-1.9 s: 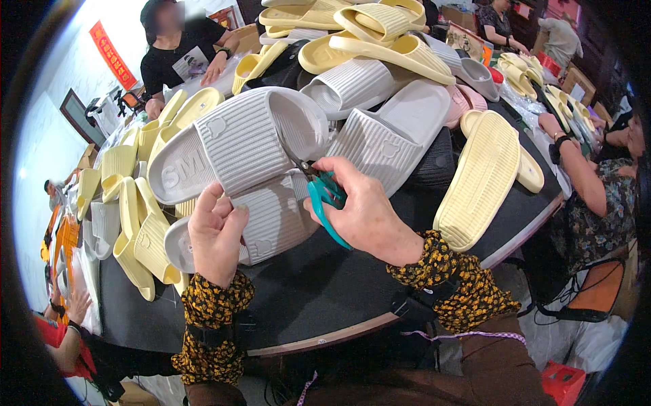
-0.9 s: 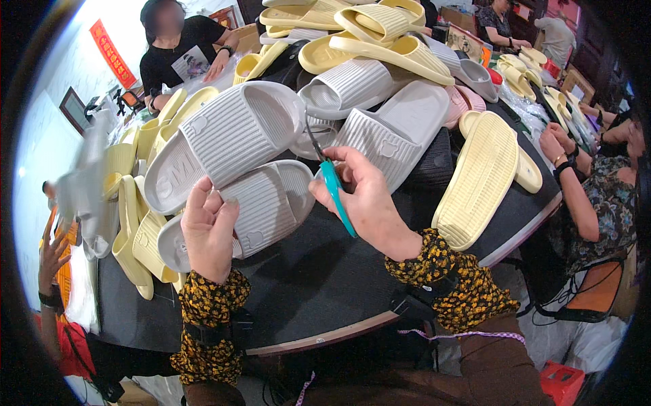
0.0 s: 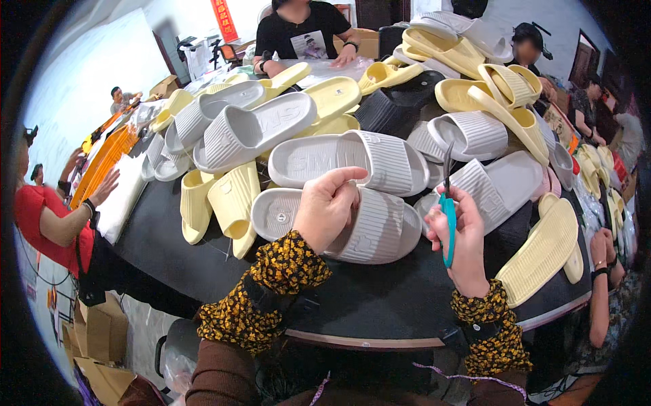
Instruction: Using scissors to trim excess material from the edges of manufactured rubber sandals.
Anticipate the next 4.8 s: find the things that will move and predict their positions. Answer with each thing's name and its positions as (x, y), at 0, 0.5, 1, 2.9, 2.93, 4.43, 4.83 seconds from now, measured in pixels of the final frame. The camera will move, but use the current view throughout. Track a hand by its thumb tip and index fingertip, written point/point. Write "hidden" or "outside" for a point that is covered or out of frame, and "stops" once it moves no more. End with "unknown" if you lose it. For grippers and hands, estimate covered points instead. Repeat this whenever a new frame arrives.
teal-handled scissors: (448, 206) (445, 207) (442, 210) (439, 215) stops
left hand: (353, 186)/(364, 177) (339, 171)/(349, 163) (317, 163)/(325, 151) (358, 197)/(368, 183) stops
right hand: (433, 212)/(440, 191) (430, 214)/(438, 194) (427, 216)/(434, 193) (424, 222)/(430, 199) stops

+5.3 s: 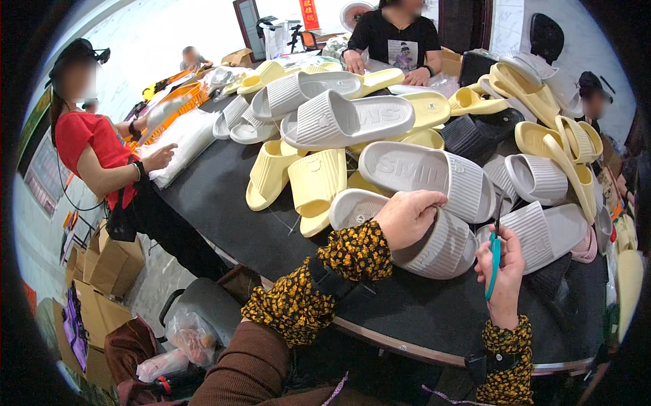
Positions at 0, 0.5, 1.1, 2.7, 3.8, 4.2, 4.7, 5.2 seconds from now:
teal-handled scissors: (495, 244) (492, 244) (486, 245) (485, 246) stops
right hand: (484, 249)/(492, 227) (479, 249)/(489, 229) (472, 248)/(485, 227) stops

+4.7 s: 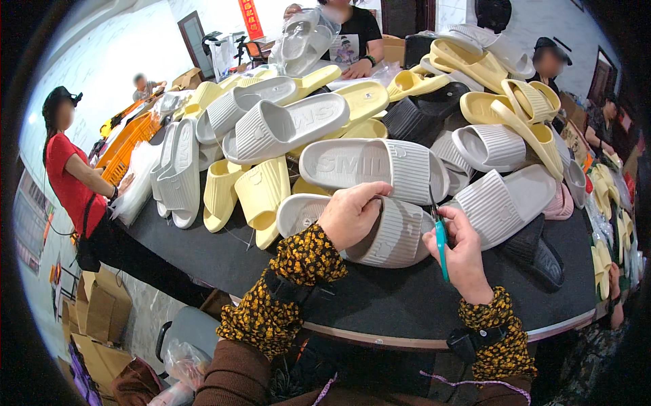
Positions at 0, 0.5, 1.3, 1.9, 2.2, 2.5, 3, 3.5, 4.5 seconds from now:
pair of grey ribbed sandals: (368, 201) (367, 202) (367, 201) (367, 202) (367, 200) (367, 197) (374, 219) (375, 226) (378, 209)
left hand: (376, 199)/(386, 186) (376, 199)/(386, 187) (376, 199)/(386, 187) (378, 203)/(387, 184) (374, 203)/(381, 181) (370, 205)/(379, 183) (386, 223)/(393, 200) (377, 243)/(386, 212) (384, 242)/(384, 196)
right hand: (426, 235)/(436, 213) (426, 235)/(437, 212) (426, 235)/(437, 211) (427, 236)/(436, 213) (426, 234)/(438, 212) (425, 231)/(437, 210) (429, 217)/(439, 200) (421, 232)/(424, 205) (437, 228)/(445, 208)

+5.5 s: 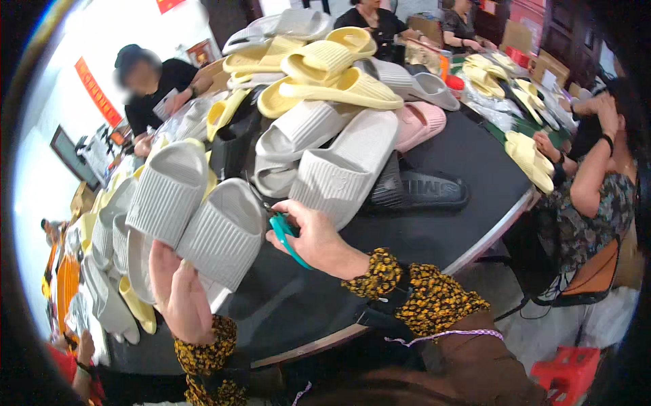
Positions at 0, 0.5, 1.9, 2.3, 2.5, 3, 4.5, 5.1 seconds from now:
teal-handled scissors: (279, 224) hidden (287, 234) (290, 234) (293, 234) (290, 233) (287, 234) (288, 240)
pair of grey ribbed sandals: (193, 223) (281, 164) (436, 174) stops
pair of black ribbed sandals: hidden hidden hidden hidden (53, 282) (53, 282) (53, 282) (102, 220)
left hand: (184, 265)/(164, 230) (248, 208)/(235, 149) outside/(323, 402) outside outside outside (173, 276)/(179, 250) (98, 258)/(101, 259)
right hand: (268, 233)/(273, 211) (271, 233)/(271, 223) (279, 242)/(282, 230) (281, 248)/(280, 235) (285, 246)/(284, 234) (281, 246)/(281, 233) (280, 246)/(282, 235) (282, 254)/(281, 241)

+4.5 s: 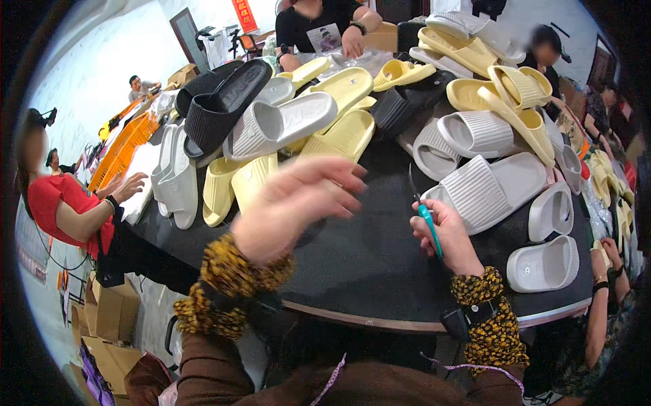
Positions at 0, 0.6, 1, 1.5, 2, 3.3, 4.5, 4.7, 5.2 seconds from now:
teal-handled scissors: (424, 213) (422, 219) (422, 219) (426, 214) (452, 196) (443, 200) (436, 203) (438, 202) (418, 212)
pair of black ribbed sandals: (221, 101) (228, 97) (229, 65) (251, 20) (365, 89) (343, 175) (352, 156) (353, 157) (347, 185)
left hand: (330, 190)/(349, 170) (198, 127)/(201, 130) (191, 95)/(191, 100) (200, 52)/(198, 60) (257, 75)/(271, 71) (319, 106)/(316, 89) (361, 162)/(359, 131) (358, 156)/(360, 129) (316, 181)/(339, 153)
right hand: (415, 220)/(416, 211) (413, 228)/(413, 215) (411, 226)/(413, 215) (414, 218)/(416, 205) (441, 199)/(446, 181) (433, 203)/(434, 189) (425, 207)/(429, 189) (426, 206)/(430, 190) (408, 223)/(419, 196)

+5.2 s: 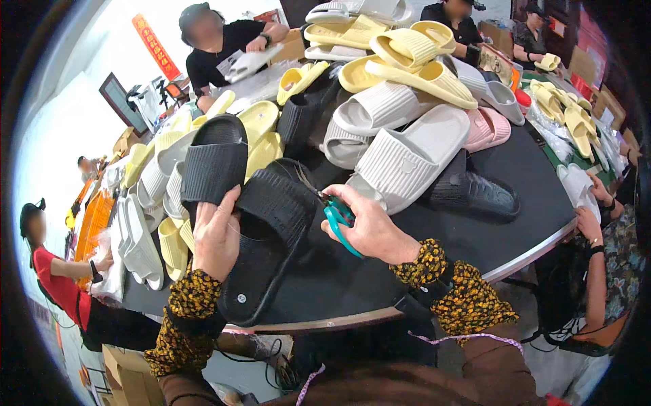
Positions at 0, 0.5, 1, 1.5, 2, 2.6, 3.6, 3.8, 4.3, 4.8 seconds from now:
teal-handled scissors: (333, 210) (330, 227) (334, 214) (335, 214) (347, 191) hidden (344, 225) (348, 225) (346, 226) (343, 230)
pair of black ribbed sandals: (244, 213) (249, 232) (267, 242) (274, 242) (255, 221) (460, 172) (457, 208) stops
left hand: (227, 217)/(235, 186) (238, 250)/(249, 225) (261, 264)/(280, 245) (266, 266)/(288, 245) (231, 236)/(244, 212) (408, 172)/(452, 153) outside outside outside outside
right hand: (326, 224)/(328, 195) (330, 234)/(324, 212) (332, 225)/(327, 191) (334, 224)/(331, 197) (336, 196)/(343, 174) (331, 210)/(331, 187) (334, 235)/(336, 214) (339, 236)/(340, 215) (337, 237)/(339, 216) (335, 240)/(337, 218)

